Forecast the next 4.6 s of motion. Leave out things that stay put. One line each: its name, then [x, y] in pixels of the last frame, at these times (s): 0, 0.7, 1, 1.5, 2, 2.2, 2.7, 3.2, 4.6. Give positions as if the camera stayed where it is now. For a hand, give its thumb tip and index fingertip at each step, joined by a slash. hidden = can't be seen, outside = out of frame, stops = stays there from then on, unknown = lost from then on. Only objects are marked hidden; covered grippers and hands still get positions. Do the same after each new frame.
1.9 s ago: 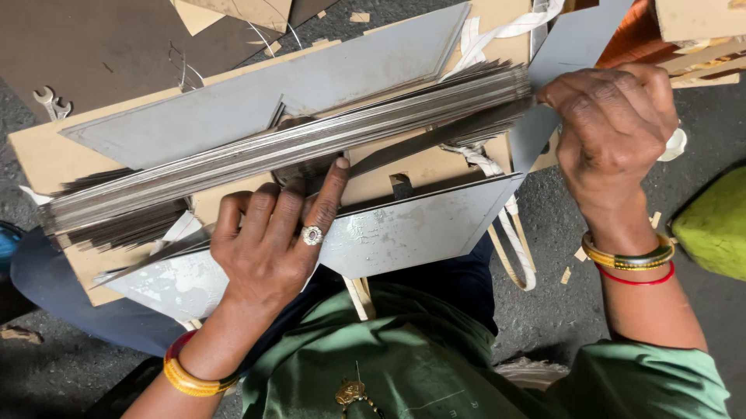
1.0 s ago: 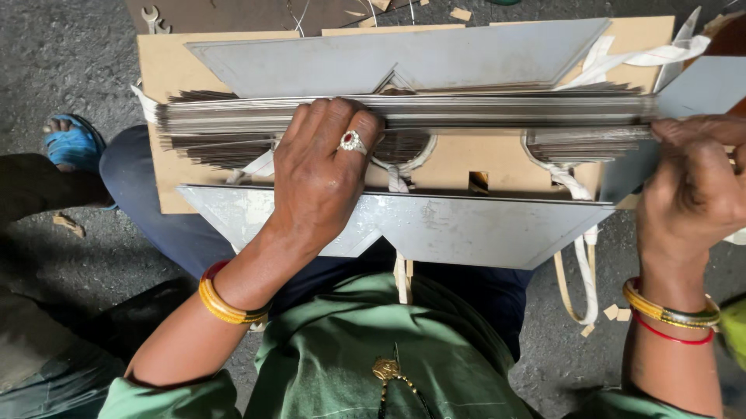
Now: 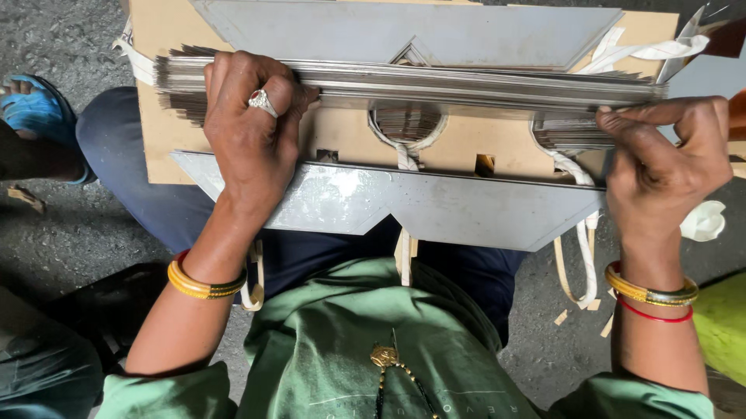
notched grey steel lamination sheet: [452, 102] [429, 104] [424, 101] hidden hidden hidden hidden hidden hidden
notched grey steel lamination sheet: [396, 196] [396, 196] [396, 196] [394, 189] [398, 189] [412, 202] [398, 135] [386, 101] [371, 103]
left hand: [309, 98]/[294, 105] [280, 110]/[294, 102] [295, 106]/[303, 99] [373, 227]/[359, 157] [365, 225]/[353, 172] [350, 216]/[360, 195] [124, 103]/[99, 98] [110, 78]/[93, 66] [149, 110]/[140, 98]
right hand: [625, 144]/[608, 130] [609, 144]/[591, 128] [594, 121]/[602, 134] [408, 236]/[429, 164] [414, 228]/[449, 180] [446, 220]/[489, 220] [451, 163]/[459, 150] [435, 127]/[444, 111] [451, 103]/[469, 107]

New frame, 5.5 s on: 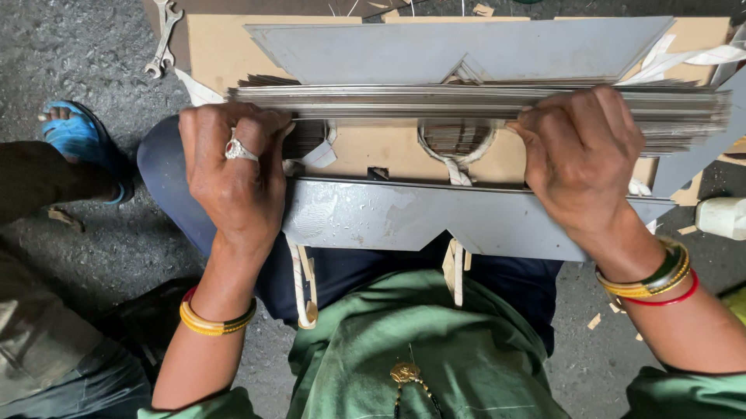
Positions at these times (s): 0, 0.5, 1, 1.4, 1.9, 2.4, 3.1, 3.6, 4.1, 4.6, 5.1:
notched grey steel lamination sheet: [443, 119] [449, 118] [458, 121] [466, 122] hidden hidden hidden hidden hidden hidden hidden
notched grey steel lamination sheet: [449, 211] [449, 211] [449, 211] [449, 211] [449, 211] [450, 211] [453, 214] [448, 214] [445, 231] [506, 166] [541, 146]
left hand: [281, 125]/[277, 124] [286, 138]/[294, 122] [310, 141]/[312, 127] [317, 126]/[320, 133] [372, 174]/[367, 131] [430, 244]/[427, 185] [436, 245]/[433, 184] [436, 245]/[429, 183] [417, 228]/[438, 216] [474, 171]/[524, 137] [494, 150]/[555, 114]
right hand: [528, 125]/[535, 130] [561, 125]/[548, 125] [573, 127]/[561, 130] [574, 129]/[555, 127] [529, 166]/[532, 140] [470, 243]/[497, 190] [473, 246]/[497, 188] [468, 238]/[492, 185] [509, 244]/[529, 224] outside/[743, 146] outside

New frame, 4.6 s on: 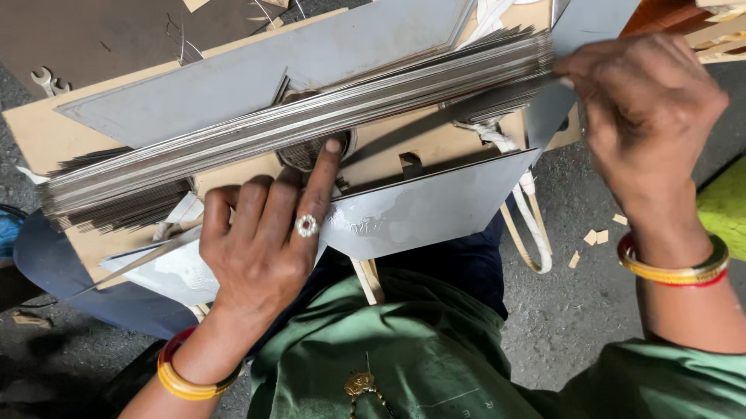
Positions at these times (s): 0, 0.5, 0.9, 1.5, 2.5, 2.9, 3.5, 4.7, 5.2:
notched grey steel lamination sheet: [332, 170] [369, 137] [353, 122] [356, 125] [340, 120] [336, 123] [317, 131] hidden hidden
notched grey steel lamination sheet: [332, 225] [332, 225] [332, 225] [332, 225] [332, 225] [332, 225] [332, 225] [323, 222] [317, 223]
left hand: [300, 185]/[324, 141] [325, 155]/[350, 107] [271, 157]/[270, 142] [273, 163]/[267, 147] [166, 182]/[163, 177] [172, 200]/[162, 197] [167, 196]/[167, 187] [315, 266]/[280, 210] [316, 274]/[269, 213]
right hand: [598, 76]/[569, 74] [609, 63]/[584, 54] [566, 86]/[540, 81] [562, 96]/[535, 89] [540, 106]/[511, 96] [532, 111]/[503, 99] [530, 115]/[507, 107] [352, 254]/[341, 193] [348, 251]/[337, 194]

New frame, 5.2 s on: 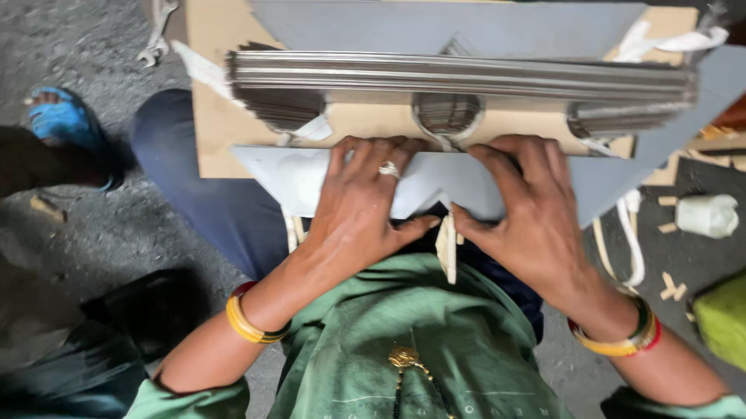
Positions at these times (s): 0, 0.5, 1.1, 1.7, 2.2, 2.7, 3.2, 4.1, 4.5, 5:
notched grey steel lamination sheet: [443, 175] [438, 184] [442, 102] [420, 89] [420, 95] [418, 95] [436, 95] [451, 96] hidden hidden
left hand: [428, 221]/[416, 148] [297, 173]/[310, 142] [190, 79]/[181, 65] [173, 82]/[167, 78] [202, 119]/[206, 109] [288, 96]/[292, 82] [295, 98]/[299, 82] [324, 98]/[325, 99] [350, 115]/[344, 91] [423, 221]/[411, 161]
right hand: [460, 209]/[478, 152] [485, 208]/[493, 188] [503, 132]/[503, 134] [491, 116]/[497, 98] [509, 98]/[527, 95] [523, 97]/[527, 99] [532, 104]/[524, 101] [544, 104]/[548, 112] [531, 119]/[531, 111] [461, 215]/[480, 159]

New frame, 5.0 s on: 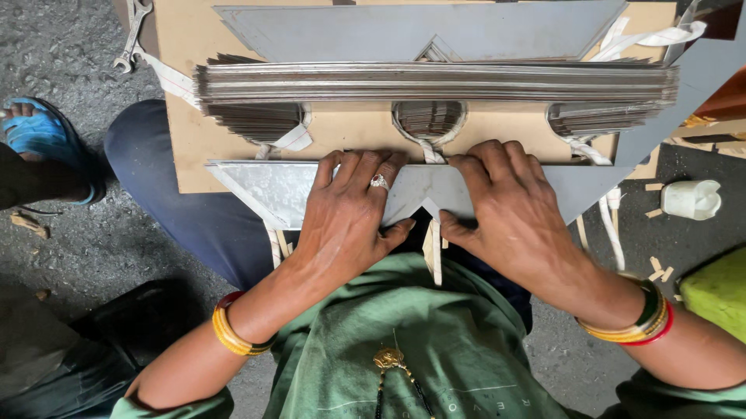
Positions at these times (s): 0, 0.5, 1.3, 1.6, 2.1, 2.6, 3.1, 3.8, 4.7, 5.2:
notched grey steel lamination sheet: [423, 185] [418, 203] [479, 107] [482, 107] [483, 104] [480, 103] [468, 104] [448, 100] hidden hidden
left hand: [407, 226]/[393, 168] [394, 211]/[400, 179] [452, 114]/[509, 77] [442, 122]/[480, 89] [416, 110]/[421, 96] [361, 96]/[360, 91] [330, 107]/[330, 109] [331, 112]/[337, 105] [405, 222]/[391, 164] [408, 220]/[392, 163]
right hand: [445, 219]/[461, 163] [456, 206]/[486, 186] [715, 114]/[692, 114] [711, 110]/[695, 104] [667, 124]/[655, 110] [655, 133]/[641, 117] [634, 136]/[617, 120] [623, 128]/[612, 118] [441, 222]/[458, 160] [437, 222]/[456, 162]

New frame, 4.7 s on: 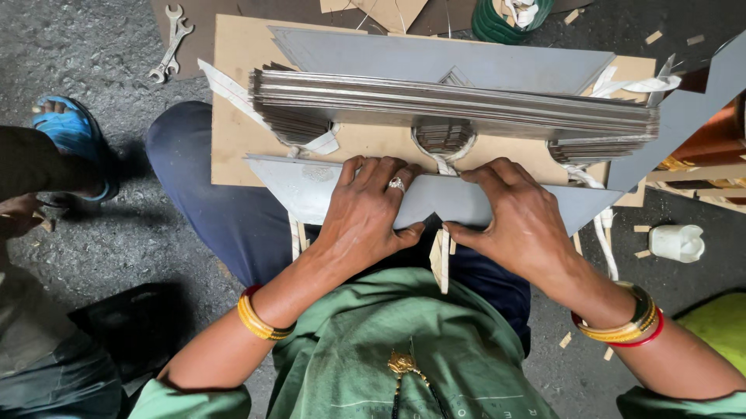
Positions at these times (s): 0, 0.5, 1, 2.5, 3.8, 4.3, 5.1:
notched grey steel lamination sheet: [435, 194] [436, 198] [435, 197] [432, 197] [447, 166] [463, 206] [430, 156]
left hand: [419, 226]/[411, 172] [421, 225]/[411, 172] [418, 227]/[407, 179] [420, 223]/[414, 170] [436, 159]/[401, 163] [436, 212]/[463, 176] [233, 115]/[224, 107]
right hand: [452, 229]/[469, 174] [447, 229]/[468, 175] [448, 220]/[463, 173] [442, 221]/[463, 177] [400, 260]/[406, 213] [492, 279]/[504, 237] [525, 207]/[520, 207]

